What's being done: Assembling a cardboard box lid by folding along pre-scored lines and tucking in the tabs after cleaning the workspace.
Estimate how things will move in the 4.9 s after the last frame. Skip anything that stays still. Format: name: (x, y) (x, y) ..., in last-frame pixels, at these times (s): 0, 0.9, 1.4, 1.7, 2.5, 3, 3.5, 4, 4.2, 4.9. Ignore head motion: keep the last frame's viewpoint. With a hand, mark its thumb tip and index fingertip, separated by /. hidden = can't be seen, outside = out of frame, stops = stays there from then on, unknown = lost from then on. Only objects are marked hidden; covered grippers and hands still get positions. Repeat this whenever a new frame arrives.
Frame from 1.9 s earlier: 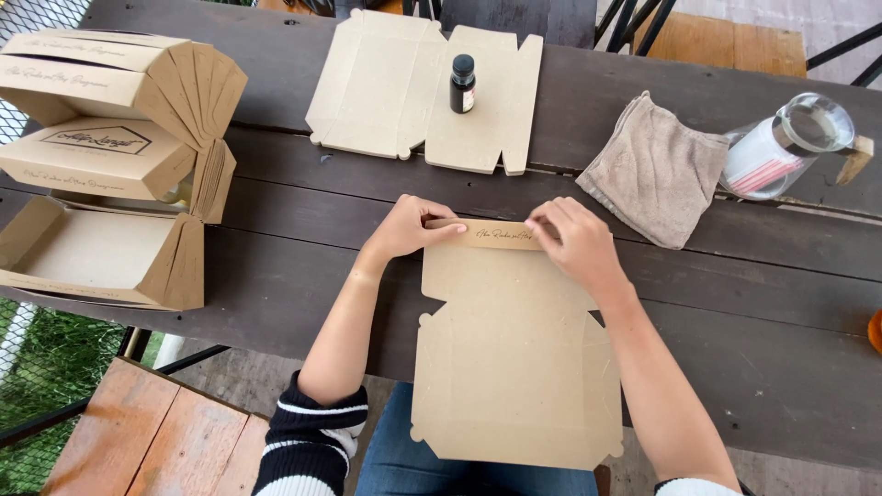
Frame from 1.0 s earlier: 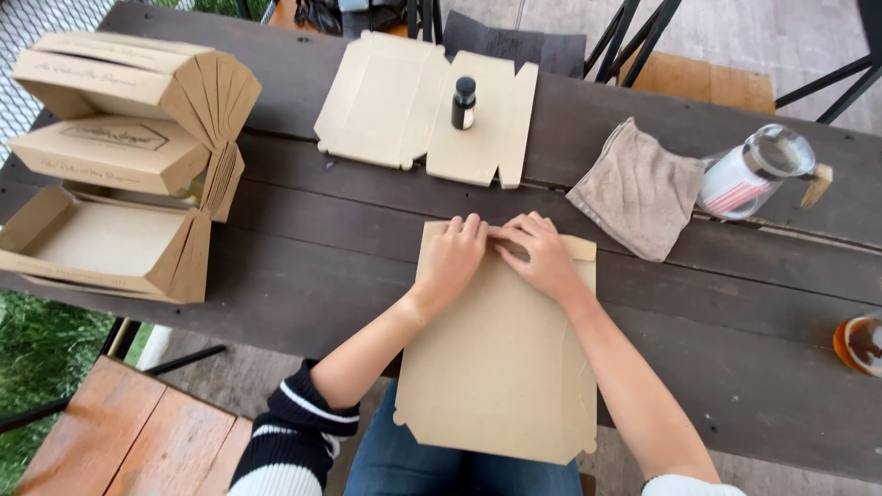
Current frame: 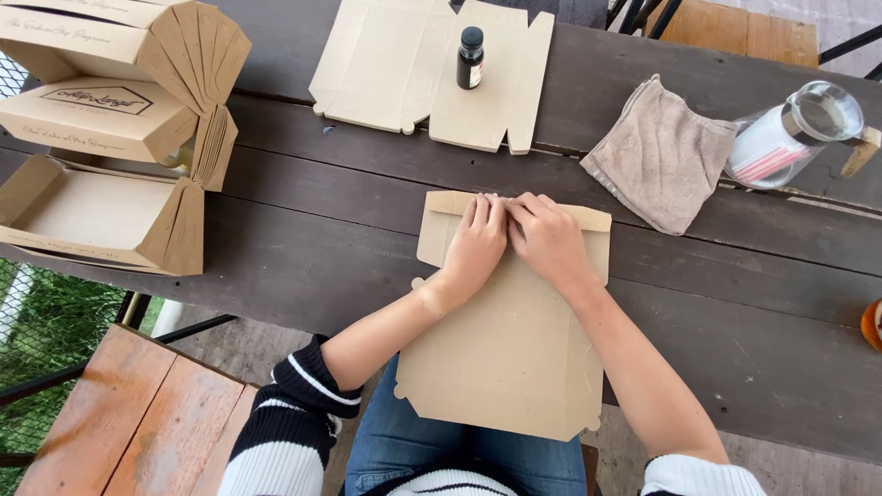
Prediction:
left hand: (498, 224)/(498, 201) (497, 232)/(494, 199) (502, 225)/(496, 198) (512, 229)/(515, 197) (498, 234)/(505, 196) (479, 235)/(482, 195) (466, 236)/(465, 194) (458, 240)/(456, 188) (455, 242)/(454, 190) (458, 247)/(469, 198)
right hand: (509, 221)/(508, 212) (507, 239)/(518, 202) (524, 248)/(568, 206) (524, 238)/(569, 207) (508, 241)/(514, 198) (540, 248)/(553, 204) (510, 246)/(526, 204) (451, 225)/(441, 197) (442, 224)/(434, 198) (480, 243)/(478, 203)

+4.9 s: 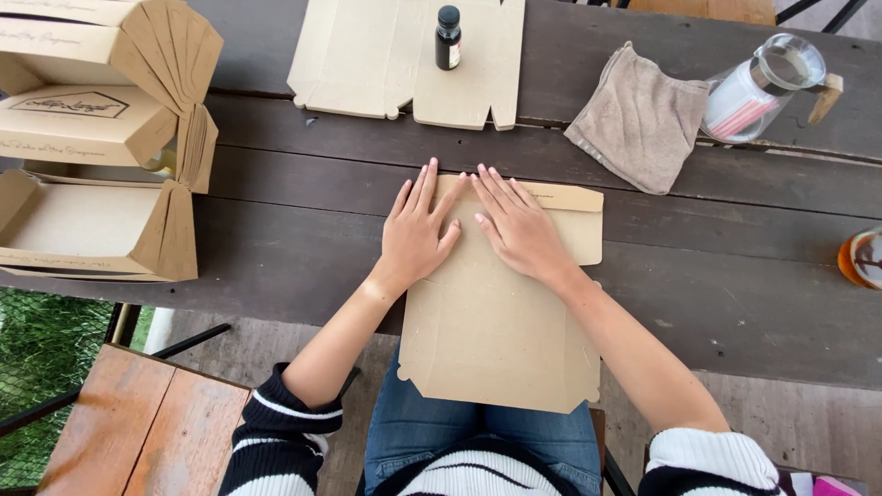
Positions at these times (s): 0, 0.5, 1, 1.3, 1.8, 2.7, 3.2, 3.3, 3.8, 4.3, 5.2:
brown cardboard box blank with Atap Langit logo: (502, 293) (504, 295) (508, 294) (507, 294) (508, 292) (508, 291) (509, 284) (503, 278) (502, 280) (505, 255) (503, 198)
left hand: (457, 225)/(462, 175) (458, 223)/(464, 177) (458, 223)/(465, 178) (458, 223)/(466, 179) (457, 222)/(451, 175) (455, 219)/(451, 175) (450, 171)/(445, 165) (438, 164)/(431, 161) (450, 183)/(443, 178) (438, 158)/(428, 161) (451, 193)/(445, 178)
right hand: (478, 219)/(471, 179) (529, 228)/(527, 188) (564, 232)/(572, 190) (518, 229)/(525, 186) (459, 219)/(453, 179) (572, 222)/(575, 186) (563, 177)/(563, 173) (565, 164)/(566, 165) (565, 168)/(570, 162) (555, 191)/(566, 161) (560, 199)/(561, 180)

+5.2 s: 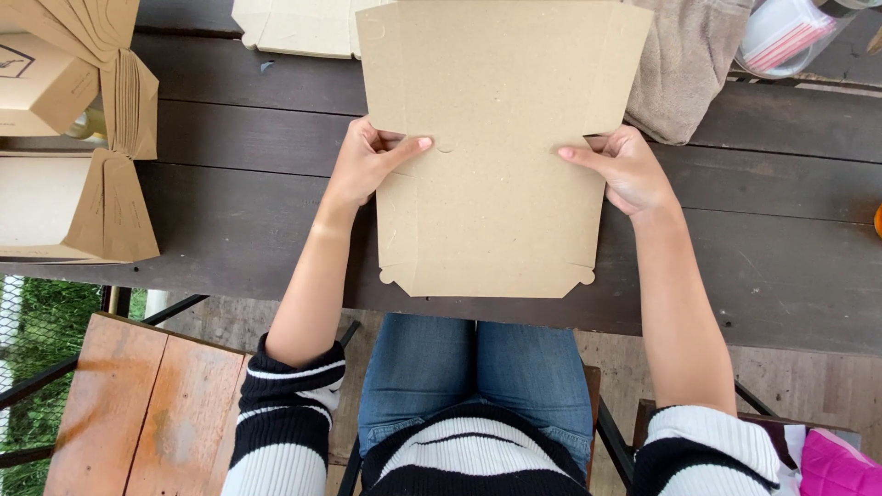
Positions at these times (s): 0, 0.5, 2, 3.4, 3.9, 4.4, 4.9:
brown cardboard box blank with Atap Langit logo: (493, 154) (494, 155) (488, 216) stops
left hand: (432, 152)/(424, 133) (420, 148)/(413, 136) (422, 166)/(428, 152) (513, 206)/(504, 156) (513, 212)/(504, 161) (509, 205)/(498, 154) (508, 198)/(498, 147)
right hand: (560, 154)/(562, 130) (560, 148)/(561, 131) (552, 179)/(546, 163) (612, 149)/(561, 148) (561, 151)/(544, 143) (509, 179)/(491, 148) (511, 175)/(489, 141)

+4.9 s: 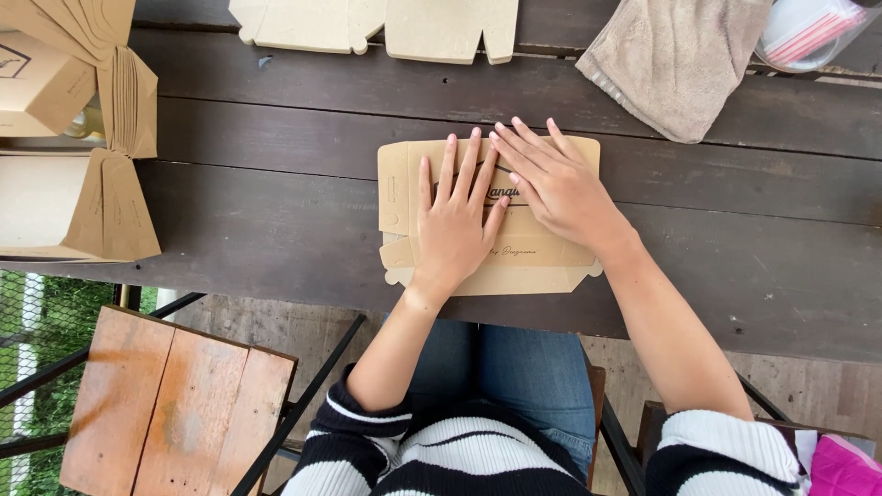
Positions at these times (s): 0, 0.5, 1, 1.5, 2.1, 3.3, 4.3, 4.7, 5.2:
brown cardboard box blank with Atap Langit logo: (491, 214) (488, 214) (488, 212) (494, 187) (462, 227) (455, 249) (466, 266) (470, 267) (481, 276)
left hand: (508, 198)/(498, 145) (499, 189)/(499, 143) (437, 184)/(433, 156) (420, 136)/(422, 109) (421, 163)/(417, 153) (433, 172)/(427, 158) (462, 188)/(457, 175) (466, 190)/(461, 177) (481, 199)/(477, 185)
right hand: (512, 175)/(489, 139) (508, 179)/(494, 138) (531, 166)/(545, 131) (593, 135)/(605, 136) (549, 200)/(533, 201) (515, 218)/(488, 217) (496, 213)/(474, 202) (497, 212)/(476, 200) (504, 202)/(488, 211)

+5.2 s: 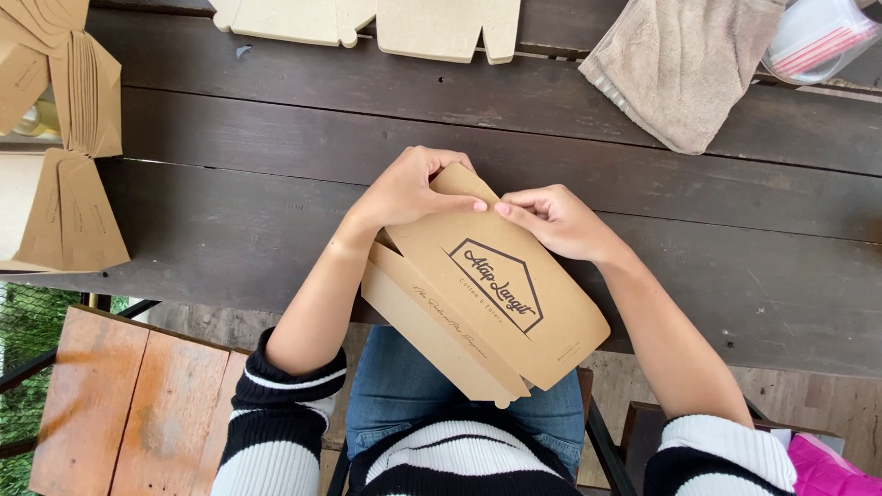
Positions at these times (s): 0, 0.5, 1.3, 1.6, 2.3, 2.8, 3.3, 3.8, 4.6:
brown cardboard box blank with Atap Langit logo: (481, 288) (488, 293) (480, 272) (478, 264) (478, 252) (474, 245) (477, 240) (476, 236) (480, 226)
left hand: (484, 211)/(480, 195) (493, 215)/(490, 199) (469, 194)/(462, 181) (463, 187)/(455, 174) (450, 173)/(440, 159) (440, 167)/(428, 155) (441, 165)/(428, 154) (437, 158)/(425, 148) (434, 152)/(422, 142)
right hand: (505, 209)/(488, 218) (500, 198)/(509, 229) (513, 208)/(491, 222) (523, 207)/(505, 221) (534, 204)/(514, 229) (549, 202)/(523, 220) (571, 199)/(551, 212) (570, 194)/(549, 202) (577, 180)/(554, 197)

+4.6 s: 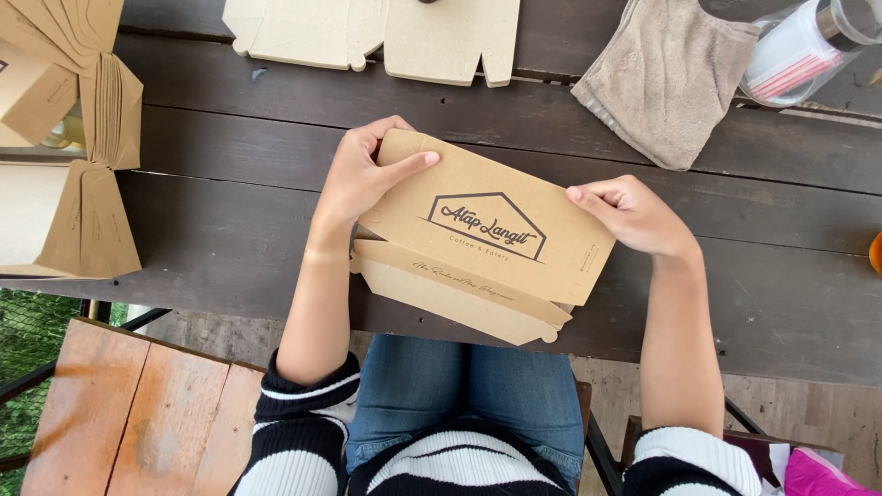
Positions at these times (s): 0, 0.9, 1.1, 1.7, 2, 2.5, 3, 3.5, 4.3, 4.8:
brown cardboard box blank with Atap Langit logo: (480, 236) (492, 272) (491, 272) (475, 310) (473, 313) (471, 318) (473, 318) (476, 317) (474, 300) (484, 274)
left hand: (438, 165)/(426, 155) (433, 201)/(438, 210) (432, 201)/(440, 207) (451, 238)/(456, 243) (452, 244)/(458, 248) (463, 250)/(471, 253) (464, 251)/(473, 254) (464, 252)/(474, 257) (462, 232)/(473, 234) (456, 208)/(462, 216)
right hand: (571, 193)/(549, 209) (574, 206)/(558, 213) (570, 210)/(555, 215) (547, 256)/(527, 261) (532, 254)/(513, 260) (511, 263)/(487, 269) (507, 260)/(483, 265) (501, 259)/(478, 269) (526, 240)/(514, 260) (555, 206)/(547, 222)

